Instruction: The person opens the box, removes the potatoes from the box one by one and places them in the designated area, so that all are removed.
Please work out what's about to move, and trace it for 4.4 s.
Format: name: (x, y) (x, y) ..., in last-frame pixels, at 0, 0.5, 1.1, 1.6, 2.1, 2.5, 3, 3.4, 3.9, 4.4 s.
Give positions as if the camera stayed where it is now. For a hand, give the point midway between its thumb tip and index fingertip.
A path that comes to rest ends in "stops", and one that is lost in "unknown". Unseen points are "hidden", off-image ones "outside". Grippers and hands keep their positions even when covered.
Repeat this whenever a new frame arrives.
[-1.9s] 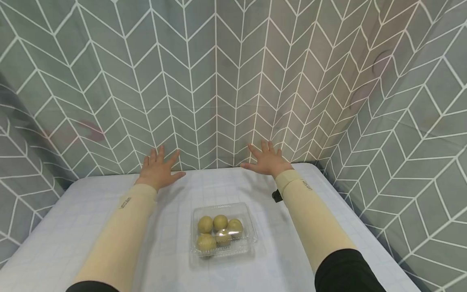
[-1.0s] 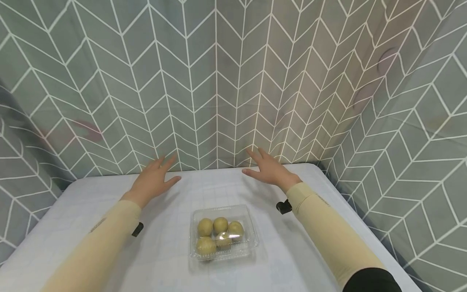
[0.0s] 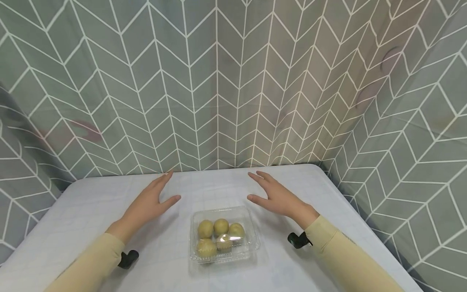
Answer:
left hand: (172, 185) (174, 199) (184, 221) (190, 236) (197, 245) (197, 245) (197, 245) (196, 245) stops
right hand: (248, 186) (252, 201) (252, 226) (250, 239) (250, 242) (250, 244) stops

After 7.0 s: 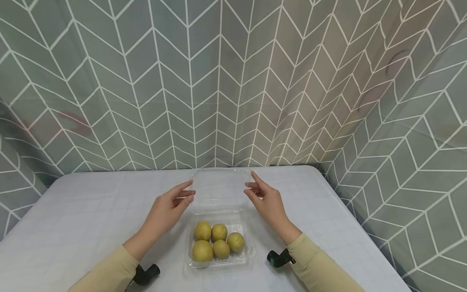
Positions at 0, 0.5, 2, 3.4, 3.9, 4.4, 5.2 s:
left hand: (189, 190) (190, 196) (181, 212) (180, 245) (182, 251) stops
right hand: (247, 183) (242, 196) (235, 204) (237, 206) (242, 207) (235, 219) (227, 242)

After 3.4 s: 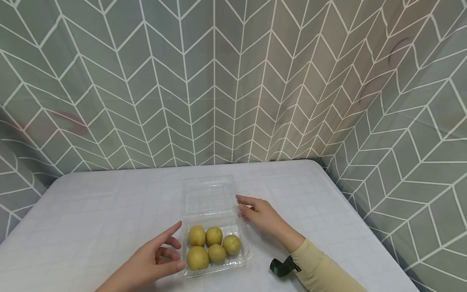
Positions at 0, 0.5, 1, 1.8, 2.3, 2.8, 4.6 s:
small yellow potato: (231, 244) (231, 244) (231, 244) (231, 244) (232, 244) (231, 244) (244, 216)
right hand: (236, 203) (241, 203) (233, 217) (226, 239) (232, 254) (234, 253) (237, 220)

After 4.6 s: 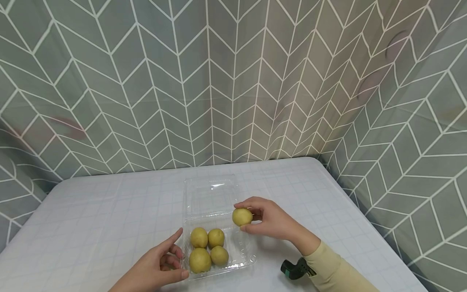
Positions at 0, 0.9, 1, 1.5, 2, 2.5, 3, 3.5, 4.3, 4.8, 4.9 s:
small yellow potato: (242, 217) (253, 202) (255, 201) (262, 194) (267, 193) (269, 194) stops
right hand: (236, 220) (250, 206) (251, 204) (258, 198) (264, 194) (267, 195) (268, 193) (269, 193) (273, 191) (271, 189) (270, 189)

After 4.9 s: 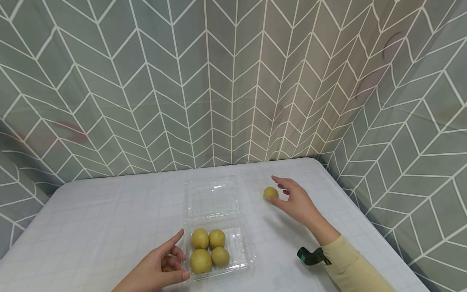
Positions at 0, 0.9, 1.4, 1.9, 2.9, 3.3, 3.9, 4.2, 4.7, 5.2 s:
small yellow potato: (216, 238) (216, 238) (216, 238) (216, 238) (216, 240) (217, 238) (224, 226) (233, 216) (246, 205) (262, 196)
right hand: (270, 189) (244, 204) (230, 216) (221, 230) (213, 244) (212, 243) (220, 229) (229, 221) (243, 210) (258, 200)

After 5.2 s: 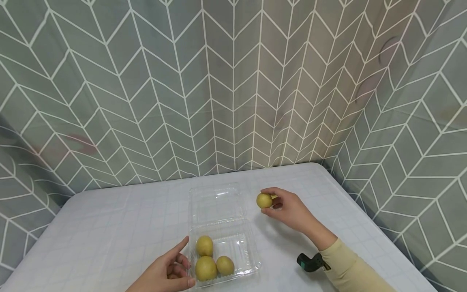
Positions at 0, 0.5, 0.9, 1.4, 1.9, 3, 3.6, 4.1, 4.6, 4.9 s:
small yellow potato: (264, 200) (277, 195) (287, 193) (295, 193) (297, 197) (296, 197) (295, 198) (295, 198) (295, 198) hidden
right hand: (260, 204) (274, 197) (285, 194) (293, 194) (297, 197) (295, 197) (298, 193) (295, 190) (281, 196) (268, 200)

